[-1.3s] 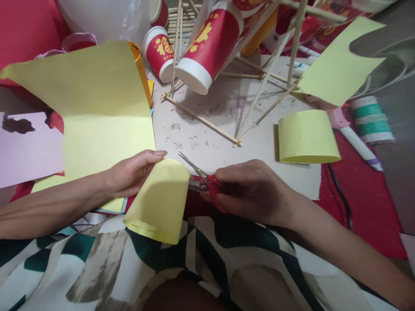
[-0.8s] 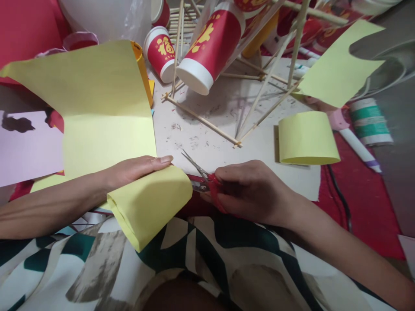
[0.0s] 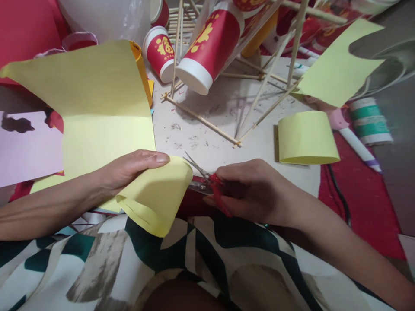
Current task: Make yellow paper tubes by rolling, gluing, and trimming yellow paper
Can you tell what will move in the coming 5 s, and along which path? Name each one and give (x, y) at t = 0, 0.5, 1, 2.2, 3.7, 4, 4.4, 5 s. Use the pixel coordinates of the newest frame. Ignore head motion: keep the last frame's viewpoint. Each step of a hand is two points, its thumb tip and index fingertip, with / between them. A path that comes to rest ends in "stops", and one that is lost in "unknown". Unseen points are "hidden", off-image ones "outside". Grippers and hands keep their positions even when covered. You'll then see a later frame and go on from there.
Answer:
tapered yellow paper tube: (157, 195) (147, 226) (139, 246) (151, 187) (151, 189) (151, 188) (151, 194) (151, 193)
left hand: (175, 162)/(172, 175) (180, 183)/(175, 197) (183, 206)/(182, 222) (162, 143)/(187, 160) (164, 147)/(184, 169) (161, 147)/(182, 168) (164, 154)/(180, 168) (165, 156)/(180, 167)

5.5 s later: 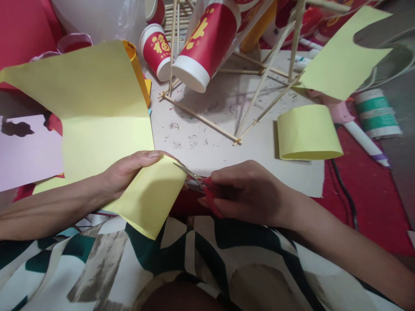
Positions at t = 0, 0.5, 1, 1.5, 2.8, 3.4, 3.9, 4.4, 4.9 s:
tapered yellow paper tube: (150, 195) (152, 198) (152, 203) (153, 203) (154, 208) (153, 209) (151, 211) (156, 196) (156, 202)
left hand: (166, 157)/(181, 169) (173, 162)/(180, 171) (174, 166)/(183, 177) (174, 165)/(184, 177) (174, 169)/(186, 180) (173, 169)/(185, 178) (175, 172)/(191, 182) (171, 162)/(183, 170) (172, 167)/(182, 175)
right hand: (210, 199)/(219, 203) (210, 200)/(215, 206) (205, 204)/(226, 208) (208, 202)/(226, 208) (206, 204)/(229, 206) (207, 205)/(229, 207) (208, 206)/(231, 208) (206, 202)/(224, 205) (205, 203)/(226, 204)

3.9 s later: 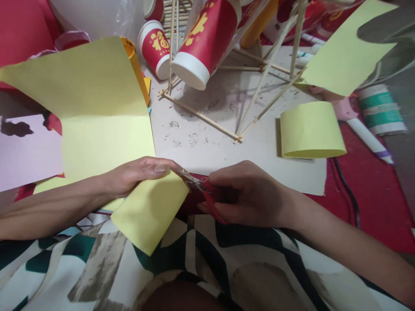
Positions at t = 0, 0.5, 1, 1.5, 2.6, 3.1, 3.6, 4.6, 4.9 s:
tapered yellow paper tube: (150, 210) (155, 195) (155, 201) (156, 202) (154, 186) (154, 186) (154, 186) (182, 177) (182, 179)
red-handled scissors: (201, 184) (203, 178) (202, 180) (203, 183) (227, 180) (217, 197) (235, 181) (229, 162) (239, 152)
thin yellow paper trimming: hidden hidden hidden hidden hidden (181, 194) (108, 139) hidden hidden
left hand: (175, 171)/(191, 181) (170, 161)/(183, 169) (172, 165)/(182, 174) (171, 167)/(182, 174) (169, 148)/(173, 140) (194, 186)/(194, 183) (128, 91)/(126, 133) (168, 151)/(163, 159) (166, 152)/(162, 159)
right hand: (208, 204)/(231, 206) (206, 201)/(224, 204) (206, 202)/(226, 203) (210, 202)/(220, 209) (214, 197)/(244, 218) (216, 219)/(239, 226) (259, 212)/(254, 210) (228, 190)/(244, 205) (237, 175)/(235, 194)

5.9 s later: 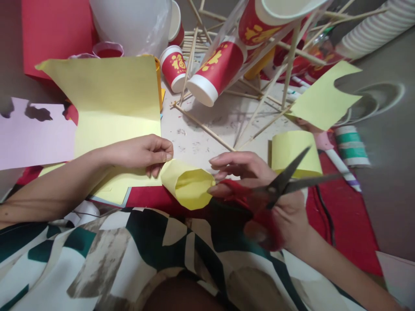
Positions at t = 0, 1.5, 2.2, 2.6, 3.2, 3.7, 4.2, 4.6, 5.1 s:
tapered yellow paper tube: (187, 184) (180, 162) (160, 175) (157, 174) (158, 175) (158, 174) (162, 179) stops
red-handled scissors: (268, 195) (290, 180) (208, 176) (203, 176) stops
left hand: (176, 160)/(166, 166) (175, 117)/(189, 141) (177, 130)/(190, 154) (174, 134)/(191, 155) (175, 136)/(189, 152) (174, 134)/(189, 149) (179, 141)/(192, 156) (177, 137)/(189, 150) (177, 138)/(191, 155)
right hand: (226, 231)/(209, 190) (248, 210)/(228, 163) (201, 189)/(226, 194) (201, 190)/(221, 193) (204, 190)/(222, 195) (203, 188)/(212, 197) (203, 193)/(215, 197) (202, 192)/(220, 195) (202, 191)/(221, 196)

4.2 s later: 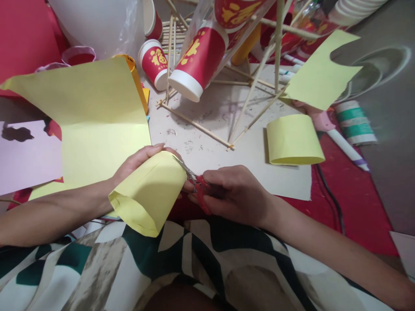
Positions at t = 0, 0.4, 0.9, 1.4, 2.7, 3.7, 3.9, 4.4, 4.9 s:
tapered yellow paper tube: (150, 193) (146, 191) (149, 191) (148, 190) (154, 195) (150, 202) stops
left hand: (165, 147)/(180, 163) (162, 144)/(176, 157) (163, 144)/(179, 161) (164, 146)/(179, 160) (169, 141)/(181, 167) (171, 146)/(184, 176) (172, 146)/(183, 177) (171, 146)/(185, 175) (177, 149)/(185, 179)
right hand: (199, 197)/(212, 200) (198, 196)/(217, 197) (198, 195)/(218, 199) (200, 191)/(214, 200) (199, 197)/(216, 199) (200, 199)/(219, 202) (199, 199)/(218, 202) (201, 198)/(224, 204) (202, 197)/(222, 204)

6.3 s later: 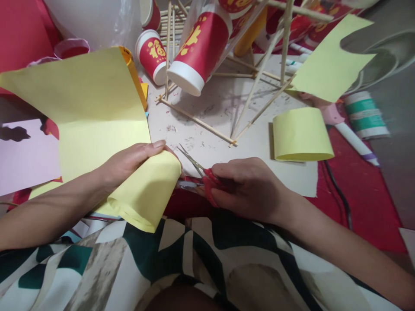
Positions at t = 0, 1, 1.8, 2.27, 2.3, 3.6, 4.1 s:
tapered yellow paper tube: (148, 190) (152, 198) (149, 195) (149, 200) (149, 200) (152, 196) hidden
red-handled scissors: (205, 175) (198, 180) (203, 177) (202, 177) (202, 177) (200, 180) (200, 180)
left hand: (172, 143)/(178, 169) (177, 148)/(182, 173) (174, 144)/(182, 177) (177, 159)/(185, 176) (177, 159)/(184, 177) (175, 151)/(175, 175) unknown
right hand: (209, 186)/(225, 194) (205, 193)/(218, 198) (207, 186)/(222, 195) (205, 188)/(220, 195) (204, 188)/(220, 195) (200, 195)/(215, 197) (203, 193)/(217, 197)

